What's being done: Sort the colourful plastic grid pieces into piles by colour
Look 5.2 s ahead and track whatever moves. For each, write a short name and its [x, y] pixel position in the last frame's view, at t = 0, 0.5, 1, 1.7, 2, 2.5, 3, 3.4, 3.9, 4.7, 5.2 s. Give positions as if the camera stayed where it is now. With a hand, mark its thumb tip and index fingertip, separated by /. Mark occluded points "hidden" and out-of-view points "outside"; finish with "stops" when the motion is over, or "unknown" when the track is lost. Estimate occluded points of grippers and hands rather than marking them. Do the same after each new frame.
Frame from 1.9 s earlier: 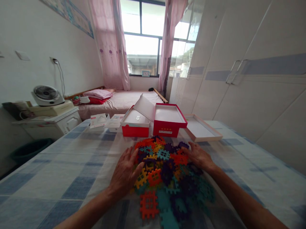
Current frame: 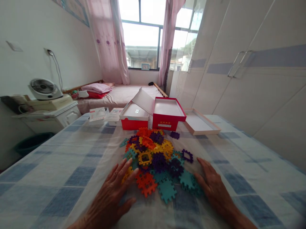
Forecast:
small bunch of purple grid pieces: [175, 135] [173, 135] [163, 140] [180, 141] [172, 145] [168, 141] [183, 139] [231, 143] [233, 147] stops
large bunch of purple grid pieces: [168, 165] [168, 165] [168, 165] [168, 165] [168, 165] [168, 165] [168, 165] [168, 165] [168, 165] [182, 166] [180, 166]
left hand: [132, 196]/[139, 173] [142, 135]/[145, 134] [145, 134]/[150, 136] [139, 135]/[142, 137] stops
right hand: [199, 171]/[197, 158] [173, 138]/[172, 135] [161, 138]/[158, 132] [181, 139]/[181, 139] [171, 147]/[170, 144] [171, 140]/[169, 141] [184, 137]/[184, 132] [233, 140]/[237, 138] [194, 142]/[191, 140] [185, 176]/[175, 164] [179, 171]/[174, 162]

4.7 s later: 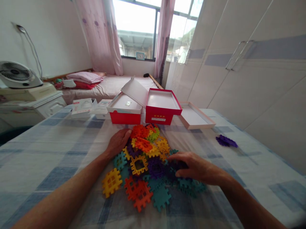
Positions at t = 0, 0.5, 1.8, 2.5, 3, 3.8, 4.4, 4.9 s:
large bunch of purple grid pieces: [175, 165] [174, 165] [160, 167] [192, 141] [212, 132] [212, 139] stops
bunch of purple grid pieces: hidden hidden hidden hidden hidden [148, 127] [142, 126] [144, 143]
left hand: [131, 131]/[133, 132] [131, 130]/[133, 133] [131, 131]/[134, 133] [131, 131]/[134, 133] [131, 131]/[134, 133] [128, 128]/[133, 133] stops
right hand: [178, 173]/[167, 161] [172, 168]/[166, 158] [158, 178]/[159, 164] [186, 141]/[189, 137] [204, 129]/[205, 125] [153, 127]/[148, 125] [145, 126]/[143, 126] [148, 140]/[147, 141]

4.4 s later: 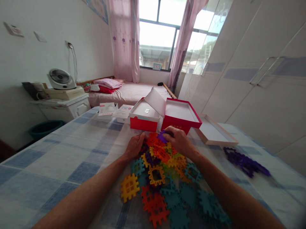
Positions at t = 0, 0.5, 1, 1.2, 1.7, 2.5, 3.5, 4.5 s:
bunch of purple grid pieces: [163, 136] [164, 153] [161, 154] [148, 149] [142, 150] [234, 157] stops
pair of purple grid pieces: hidden hidden hidden hidden hidden [150, 181] [155, 183] [159, 176]
left hand: [144, 134]/[148, 142] [145, 134]/[148, 142] [135, 129]/[143, 135] [131, 127]/[141, 132] [132, 127]/[142, 133] [135, 128]/[143, 135] [135, 129]/[144, 135] [136, 129]/[145, 136]
right hand: [164, 135]/[161, 135] [166, 150]/[165, 151] [161, 155]/[156, 149] [149, 147]/[144, 140] [143, 152]/[138, 146] [234, 150]/[235, 146] [158, 199]/[152, 178] [165, 179]/[153, 166]

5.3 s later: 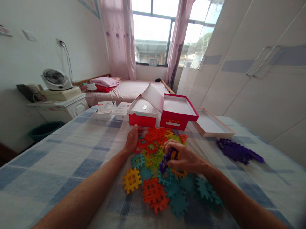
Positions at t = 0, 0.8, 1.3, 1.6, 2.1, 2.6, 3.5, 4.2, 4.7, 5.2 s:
pair of purple grid pieces: [167, 160] [224, 144] [227, 146] [227, 146] [227, 146] hidden hidden hidden hidden hidden
bunch of orange grid pieces: hidden hidden [155, 134] [155, 134] [153, 136] [150, 133] [148, 131] outside [282, 180] [282, 180]
left hand: [135, 125]/[144, 131] [136, 125]/[143, 132] [137, 125]/[145, 131] [138, 125]/[146, 132] [143, 127]/[150, 132] [146, 134]/[145, 126] [144, 129]/[142, 125] [141, 130]/[142, 130] [142, 130]/[142, 130] [146, 134]/[148, 134]
right hand: [169, 164]/[167, 156] [217, 139]/[220, 140] [198, 136]/[196, 133] [160, 133]/[159, 127] [164, 135]/[166, 132] [153, 131]/[154, 129] [149, 132]/[149, 129] [298, 186]/[284, 180] [256, 157]/[251, 154] [172, 130]/[172, 132]

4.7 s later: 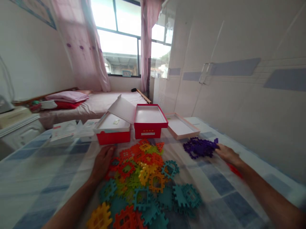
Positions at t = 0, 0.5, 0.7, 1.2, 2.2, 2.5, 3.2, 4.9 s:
bunch of orange grid pieces: [134, 153] [134, 153] [133, 153] [132, 151] [132, 154] [129, 154] [131, 141] [232, 166]
left hand: [112, 149]/[114, 148] [117, 152]/[121, 151] [121, 156]/[123, 152] [121, 156]/[121, 151] [115, 148]/[115, 146] [115, 148]/[114, 145] [116, 148]/[119, 147] unknown
right hand: [214, 148]/[212, 146] [146, 141]/[147, 143] [139, 143]/[143, 142] [139, 142]/[139, 144] [134, 151]/[133, 148] unknown

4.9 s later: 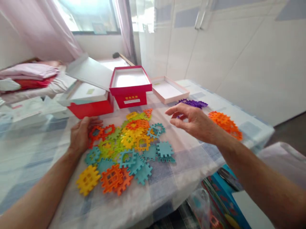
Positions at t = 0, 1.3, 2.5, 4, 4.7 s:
small bunch of orange grid pieces: [138, 125] [132, 122] [148, 111] [205, 124] [205, 124]
red-orange grid frame pieces: [102, 132] [102, 132] [102, 132] [91, 134] [88, 137]
right hand: [172, 120]/[166, 116] [130, 121]/[134, 113] [147, 116]/[146, 108] [107, 133]/[104, 126] [98, 132]/[95, 132]

